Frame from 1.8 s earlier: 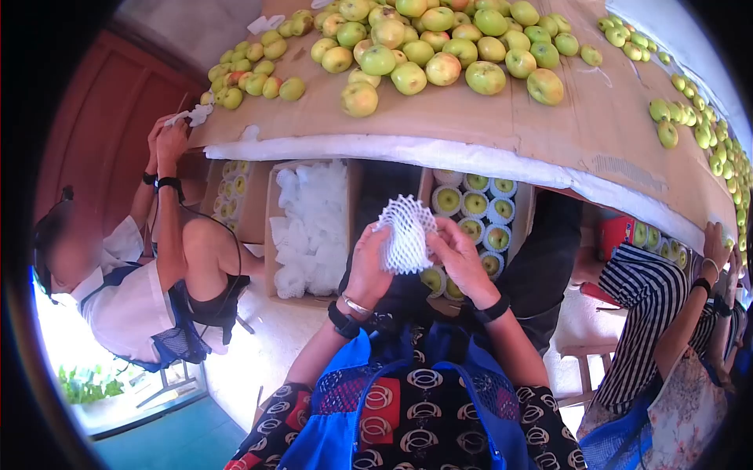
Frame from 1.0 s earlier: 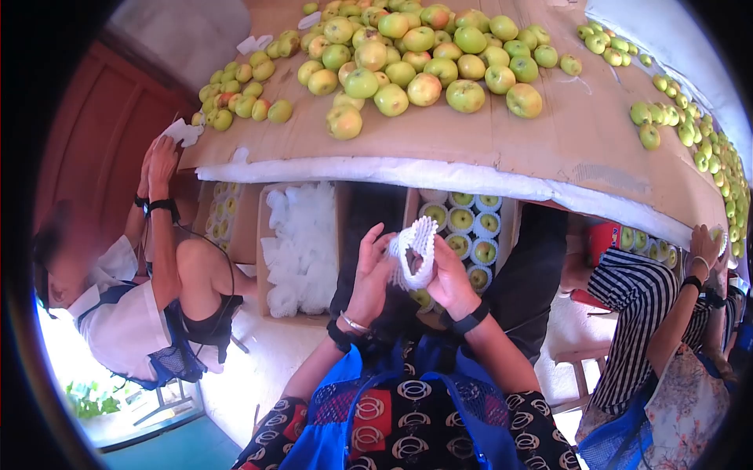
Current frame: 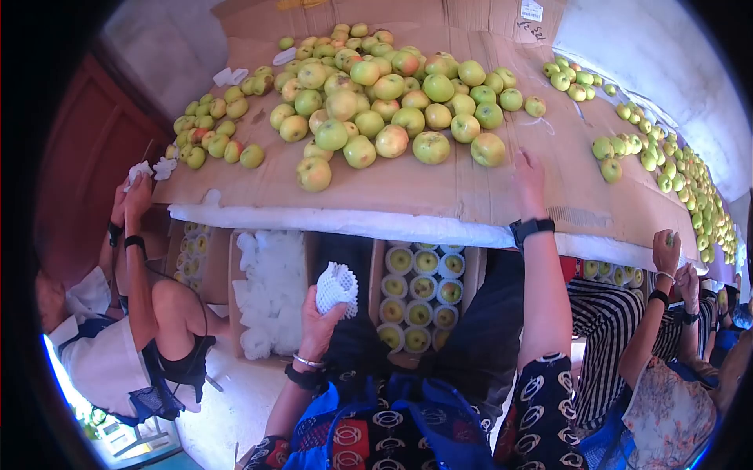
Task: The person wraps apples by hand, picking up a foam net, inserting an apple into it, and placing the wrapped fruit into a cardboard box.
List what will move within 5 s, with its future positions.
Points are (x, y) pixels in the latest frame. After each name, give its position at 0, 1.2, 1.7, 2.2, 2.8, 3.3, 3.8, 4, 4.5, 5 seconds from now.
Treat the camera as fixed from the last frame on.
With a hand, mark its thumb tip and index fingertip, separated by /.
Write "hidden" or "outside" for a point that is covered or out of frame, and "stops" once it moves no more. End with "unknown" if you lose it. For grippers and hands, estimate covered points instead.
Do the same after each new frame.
white foam net: (337, 290) (363, 315) (359, 303) (381, 294) (371, 297) (368, 302) (380, 290) (372, 286) (372, 288) (362, 291)
yellow-green apple: (487, 149) (441, 276) (434, 287) (411, 298) (376, 313) (382, 316) (388, 302) (379, 299) (372, 303) (360, 298)
left hand: (346, 305)/(336, 286) (358, 324)/(346, 299) (350, 303)/(346, 281) (365, 305)/(357, 286) (370, 321)/(366, 311) (362, 308)/(358, 304) (385, 316)/(372, 302) (373, 309)/(362, 296) (369, 310)/(356, 289) (361, 307)/(347, 288)
right hand: (514, 151)/(515, 149) (461, 285)/(447, 252) (462, 277)/(420, 268) (426, 294)/(407, 279) (373, 326)/(380, 295) (372, 335)/(391, 295) (384, 311)/(403, 283) (380, 313)/(397, 284) (394, 305)/(398, 298) (380, 321)/(384, 316)

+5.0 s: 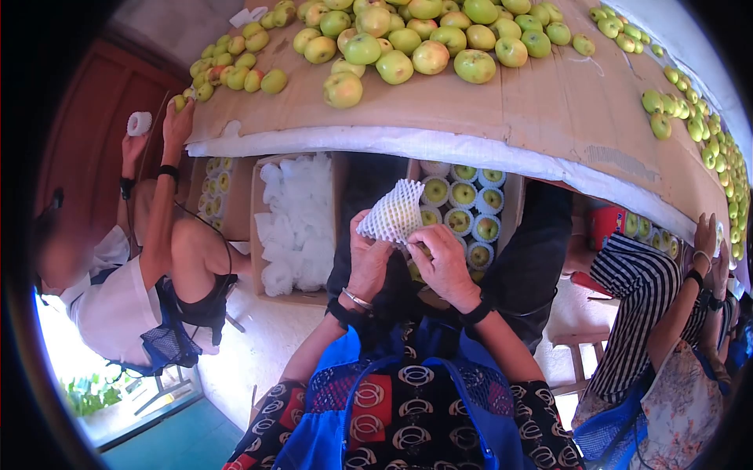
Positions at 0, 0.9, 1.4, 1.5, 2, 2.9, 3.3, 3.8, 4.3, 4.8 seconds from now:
white foam net: (393, 214) (417, 217) (423, 230) (420, 234) (402, 247) (400, 246) (395, 245) (395, 243) (395, 243) (399, 258)
yellow-green apple: (391, 221) (418, 223) (426, 235) (425, 239) (401, 243) (399, 245) (400, 243) (399, 242) (402, 242) (402, 256)
left hand: (392, 232)/(376, 212) (398, 241)/(398, 226) (407, 268)/(397, 249) (390, 237)/(366, 199) (379, 211)/(406, 213) (373, 217)/(396, 212) (392, 235)/(390, 214) (370, 219)/(390, 214) (383, 222)/(396, 221) (392, 237)/(407, 236)
right hand: (412, 248)/(417, 243) (423, 247)/(432, 216) (434, 236)/(432, 213) (432, 239)/(429, 216) (407, 252)/(418, 228) (406, 264)/(421, 231) (404, 263)/(411, 230) (400, 262)/(406, 222) (396, 260)/(403, 218) (402, 261)/(405, 233)

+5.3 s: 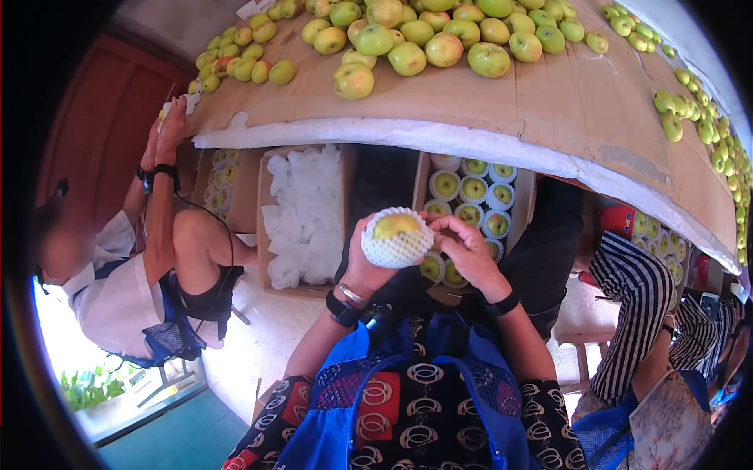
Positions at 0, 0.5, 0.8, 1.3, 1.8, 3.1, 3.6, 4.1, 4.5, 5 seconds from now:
white foam net: (397, 243) (403, 241) (399, 241) (381, 225) (406, 234) (408, 237) (408, 223) (392, 209) (414, 223) (434, 232)
yellow-green apple: (397, 235) (403, 235) (400, 234) (381, 218) (408, 231) (408, 237) (408, 223) (392, 209) (414, 223) (434, 232)
left hand: (374, 215)/(410, 209) (377, 216)/(408, 218) (374, 216)/(400, 218) (349, 210)/(376, 196) (375, 218)/(402, 204) (389, 218)/(412, 213) (396, 198)/(414, 189) (374, 188)/(395, 185) (401, 200)/(418, 201) (354, 221)/(361, 215)
right hand: (433, 241)/(428, 234) (423, 258)/(426, 232) (413, 257)/(415, 240) (411, 267)/(418, 254) (391, 265)/(435, 199) (398, 267)/(419, 202) (403, 252)/(409, 186) (425, 196)/(424, 182) (419, 222)/(412, 215) (435, 230)/(449, 224)

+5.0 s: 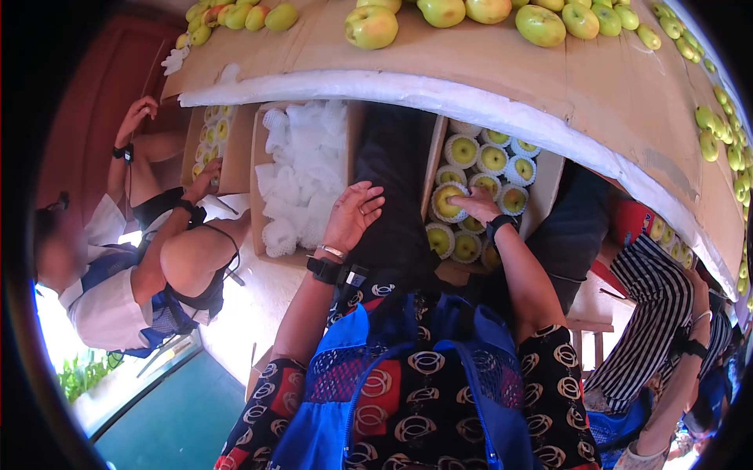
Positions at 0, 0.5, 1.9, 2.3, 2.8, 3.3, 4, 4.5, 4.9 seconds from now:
white foam net: (448, 202) (447, 206) (447, 209) (449, 209) (442, 208) (455, 185) hidden hidden hidden
yellow-green apple: (448, 202) (447, 206) (447, 209) (449, 209) (442, 208) (455, 185) hidden hidden hidden
white foam net: hidden hidden hidden hidden hidden hidden hidden (378, 240) (401, 236)
left hand: (362, 190)/(370, 183) (364, 184)/(369, 178) (366, 182)/(368, 176) (367, 184)/(370, 178) (366, 184)/(372, 176) (328, 189)/(319, 176) (314, 203)/(313, 205) (353, 224)/(355, 224) (376, 208)/(376, 198)
right hand: (451, 201)/(465, 195) (450, 204)/(455, 197) (450, 211)/(459, 189) (453, 200)/(465, 186) (440, 209)/(439, 193) (448, 192)/(457, 176) (429, 216)/(432, 202) (419, 231)/(402, 214) (412, 246)/(429, 220)

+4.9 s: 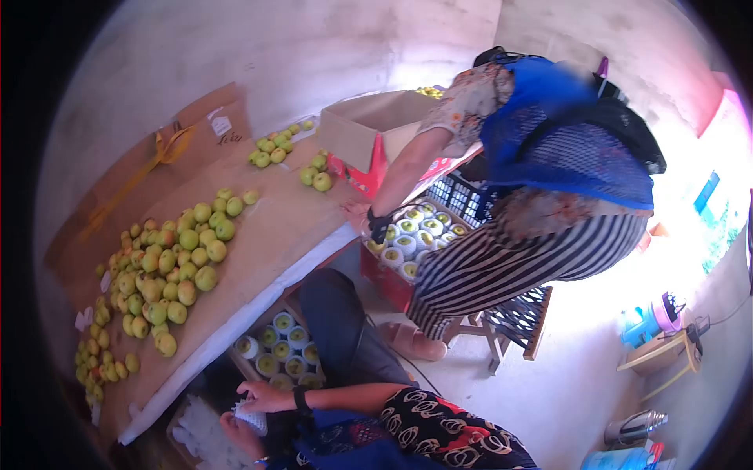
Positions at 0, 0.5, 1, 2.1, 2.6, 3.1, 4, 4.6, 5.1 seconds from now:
white foam net: (251, 415) (259, 416) (255, 418) (252, 404) (253, 408) (233, 384) (251, 400) (258, 404) (259, 398)
left hand: (236, 417)/(231, 413) (246, 415)/(245, 414) (257, 421)/(249, 415) (256, 411)/(250, 406) (260, 413)/(253, 411) (233, 401)/(228, 398) (249, 400)/(254, 394) (275, 410)/(237, 390) (272, 409)/(269, 406)
right hand: (244, 407)/(242, 394) (251, 406)/(251, 400) (250, 410)/(249, 403) (256, 392)/(247, 386) (257, 399)/(252, 393) (244, 375)/(236, 364) (241, 383)/(237, 377) (249, 400)/(245, 393) (237, 382)/(245, 378)

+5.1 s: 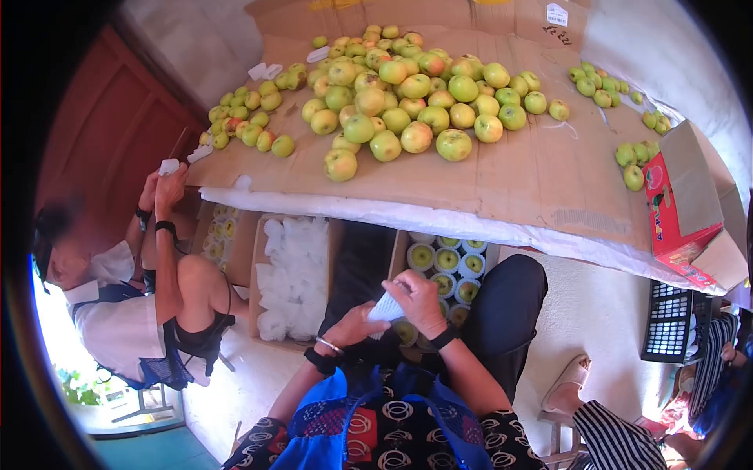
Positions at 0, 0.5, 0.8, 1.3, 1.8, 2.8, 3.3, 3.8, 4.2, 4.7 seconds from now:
white foam net: (387, 309) (349, 273) (351, 276) (354, 276) (383, 290) (372, 281) (368, 282) (370, 279) (388, 269) (378, 267)
yellow-green apple: (453, 145) (452, 143) (454, 145) (444, 251) (443, 260) (418, 276) (396, 288) (396, 288) (404, 282) (385, 286)
left hand: (387, 323)/(387, 314) (352, 292)/(347, 288) (354, 297)/(349, 290) (350, 286)/(353, 287) (371, 298)/(372, 284) (341, 281)/(332, 266) (373, 290)/(374, 281) (370, 292)/(369, 288) (393, 300)/(386, 287) (379, 295)/(377, 272)
right hand: (385, 285)/(397, 287) (444, 155)/(462, 124) (442, 158)/(456, 129) (443, 270)/(442, 230) (432, 289)/(460, 238) (432, 280)/(410, 266) (406, 292)/(391, 278) (383, 307)/(404, 270) (393, 297)/(412, 267) (407, 284)/(407, 274)

